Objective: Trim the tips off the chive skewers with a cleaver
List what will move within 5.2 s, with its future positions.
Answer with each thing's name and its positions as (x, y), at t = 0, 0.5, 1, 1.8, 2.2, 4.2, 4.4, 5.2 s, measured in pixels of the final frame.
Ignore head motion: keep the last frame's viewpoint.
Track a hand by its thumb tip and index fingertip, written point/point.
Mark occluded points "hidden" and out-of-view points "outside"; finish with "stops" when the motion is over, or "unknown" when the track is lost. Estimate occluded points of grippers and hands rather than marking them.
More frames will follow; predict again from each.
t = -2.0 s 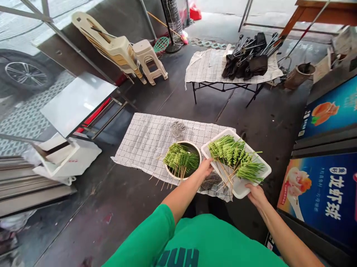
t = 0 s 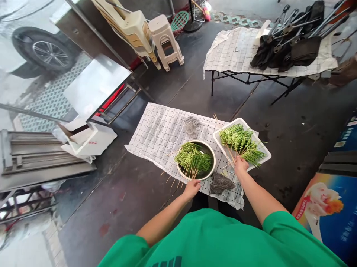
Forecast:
bunch of chive skewers: (254, 155) (259, 153) (236, 139) (164, 125) (167, 134) stops
bunch of chive skewers: (240, 139) (240, 139) (240, 139) (240, 139) (240, 139) (248, 140) (257, 138) (244, 130)
small bunch of chive skewers: (228, 136) (228, 136) (228, 136) (228, 136) (228, 136) (227, 139) (229, 139) (213, 125)
left hand: (199, 185)/(200, 182) (213, 188)/(215, 183) (202, 173)/(204, 169) (147, 187)/(150, 187) (149, 185)/(151, 185) (229, 135)/(226, 135) (230, 134)/(227, 135) (220, 135)/(221, 142)

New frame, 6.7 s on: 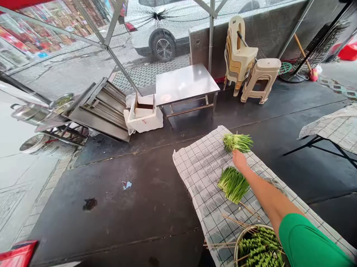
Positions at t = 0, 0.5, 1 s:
bunch of chive skewers: (238, 142) (216, 158) (225, 164)
right hand: (234, 153)/(232, 154) (217, 174)/(218, 174) (278, 230)/(276, 217)

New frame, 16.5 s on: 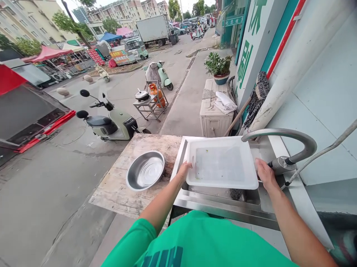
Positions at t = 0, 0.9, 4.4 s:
white plastic tray: (221, 162) (230, 162) (217, 157)
left hand: (191, 167)/(192, 162) (205, 155)/(207, 155) (198, 157)/(199, 145)
right hand: (256, 159)/(251, 159) (244, 169)/(247, 161) unknown

